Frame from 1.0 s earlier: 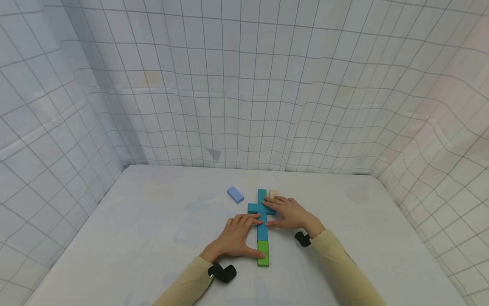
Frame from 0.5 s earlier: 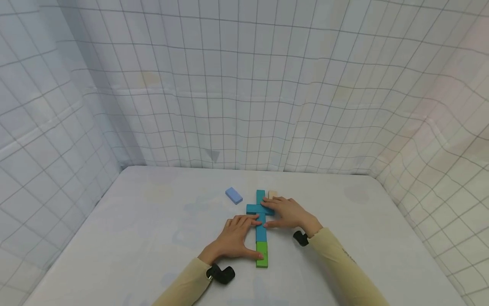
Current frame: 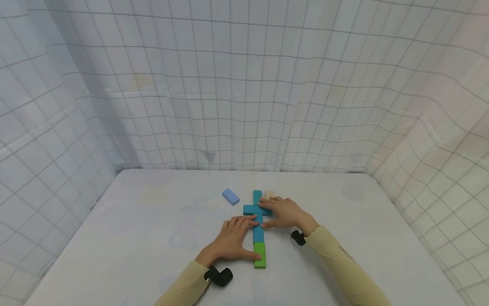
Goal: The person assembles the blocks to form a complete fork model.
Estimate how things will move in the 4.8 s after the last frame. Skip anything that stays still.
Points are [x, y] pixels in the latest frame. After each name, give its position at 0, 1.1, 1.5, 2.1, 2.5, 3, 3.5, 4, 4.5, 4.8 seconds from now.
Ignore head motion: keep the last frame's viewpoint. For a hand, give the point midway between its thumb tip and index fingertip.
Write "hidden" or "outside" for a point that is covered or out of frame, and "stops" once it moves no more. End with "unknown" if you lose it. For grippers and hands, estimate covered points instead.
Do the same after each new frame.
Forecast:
light blue rectangular block: [231, 196] [231, 196] [231, 196] [231, 196] [235, 195] [242, 195] [244, 196] stops
left hand: [253, 239] [248, 224] [224, 193] [222, 195] [226, 194] [231, 192] [233, 193] stops

